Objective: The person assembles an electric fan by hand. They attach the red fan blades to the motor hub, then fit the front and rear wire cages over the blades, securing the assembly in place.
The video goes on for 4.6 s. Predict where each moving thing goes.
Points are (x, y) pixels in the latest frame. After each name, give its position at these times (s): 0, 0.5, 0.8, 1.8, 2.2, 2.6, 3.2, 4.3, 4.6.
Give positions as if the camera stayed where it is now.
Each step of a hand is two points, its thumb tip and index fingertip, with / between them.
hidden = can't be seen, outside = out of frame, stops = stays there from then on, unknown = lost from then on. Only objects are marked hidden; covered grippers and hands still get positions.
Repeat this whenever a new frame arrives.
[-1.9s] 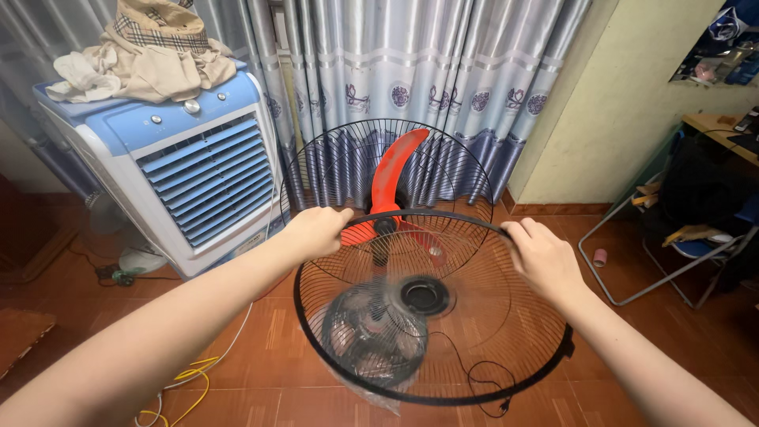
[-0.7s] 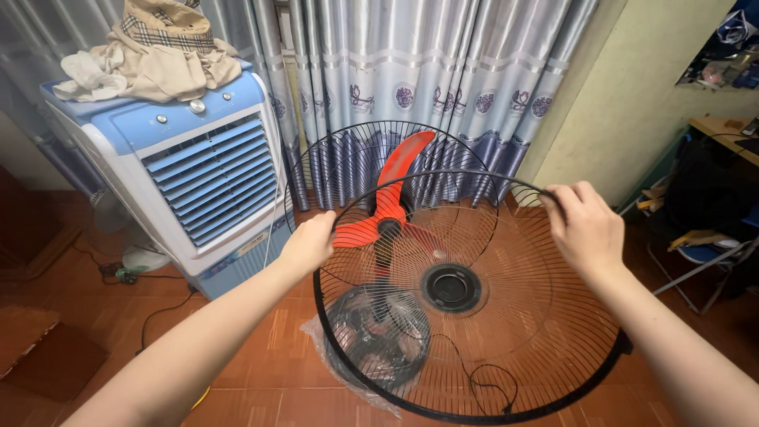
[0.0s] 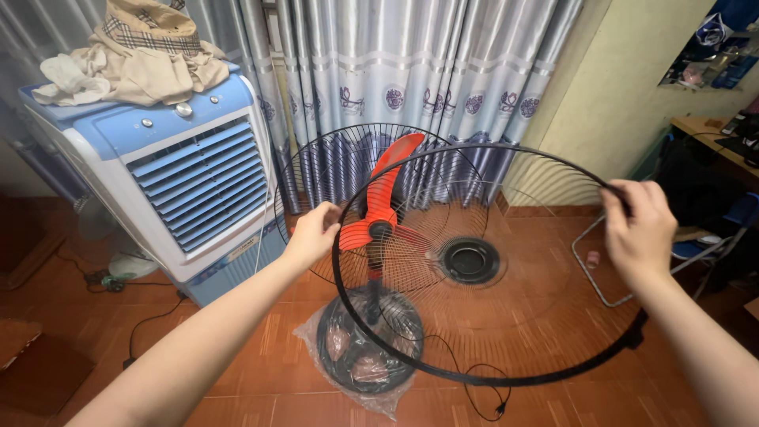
black wire front fan cage: (470, 261) (465, 247) (462, 267) (475, 308) (470, 312) (472, 314) (473, 324) (412, 309) (360, 304)
left hand: (336, 227)/(335, 215) (326, 221)/(322, 214) (329, 232)/(328, 225) (349, 247)/(345, 247) (343, 250)/(336, 250) (347, 242)/(341, 250) (352, 250)/(331, 252) (385, 243)/(380, 235) (396, 238)/(397, 231)
right hand: (607, 191)/(612, 190) (636, 211)/(639, 216) (634, 242)/(639, 247) (646, 272)/(654, 278) (637, 273)/(642, 279) (643, 281)/(650, 287) (646, 283)/(655, 292) (535, 309)/(547, 284) (444, 257)/(436, 230)

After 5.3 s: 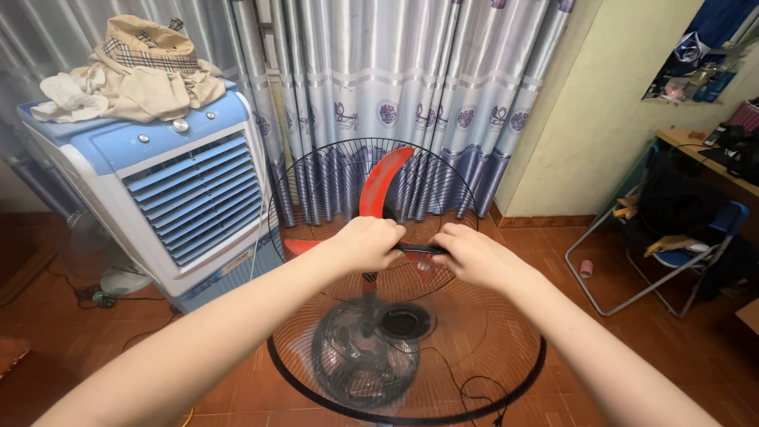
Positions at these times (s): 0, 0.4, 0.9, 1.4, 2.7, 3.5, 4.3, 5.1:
black wire front fan cage: (403, 323) (393, 322) (398, 310) (404, 299) (403, 317) (402, 306) (414, 321) (436, 311)
left hand: (398, 256)/(390, 243) (390, 254)/(394, 241) (386, 255)/(394, 248) (389, 255)/(395, 248) (378, 254)/(386, 248) (375, 241)/(382, 232) (399, 256)/(403, 247) (422, 256)/(426, 237)
right hand: (435, 262)/(434, 249) (436, 272)/(437, 260) (429, 283)/(435, 265) (431, 279)/(437, 259) (463, 285)/(463, 271) (464, 294)/(458, 273) (457, 281)/(442, 264) (448, 212)/(458, 231)

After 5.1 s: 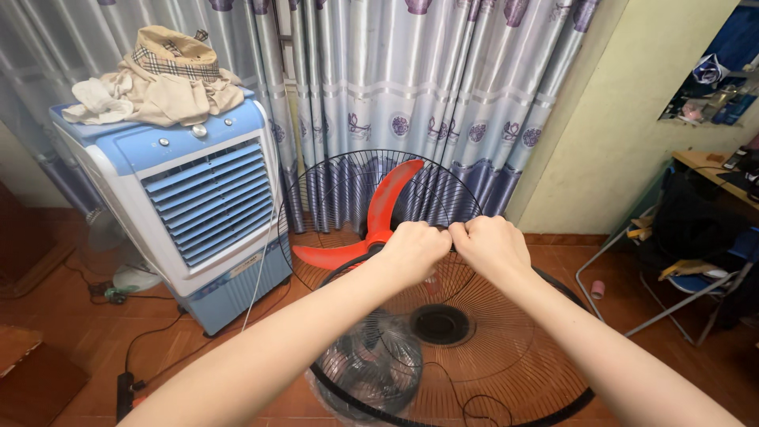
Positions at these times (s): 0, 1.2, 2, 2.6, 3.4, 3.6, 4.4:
black wire front fan cage: (441, 325) (403, 299) (406, 315) (411, 328) (433, 336) (428, 336) (443, 363)
left hand: (429, 269)/(433, 250) (419, 236)/(425, 231) (396, 237)/(402, 228) (387, 250)/(393, 235) (382, 297)/(378, 287) (380, 298)/(374, 287) (389, 311)/(386, 303)
right hand: (457, 226)/(465, 246) (517, 281)/(515, 250) (514, 271)/(505, 252) (491, 287)/(492, 272) (485, 280)/(487, 267) (483, 284)/(485, 274) (499, 280)/(493, 265)

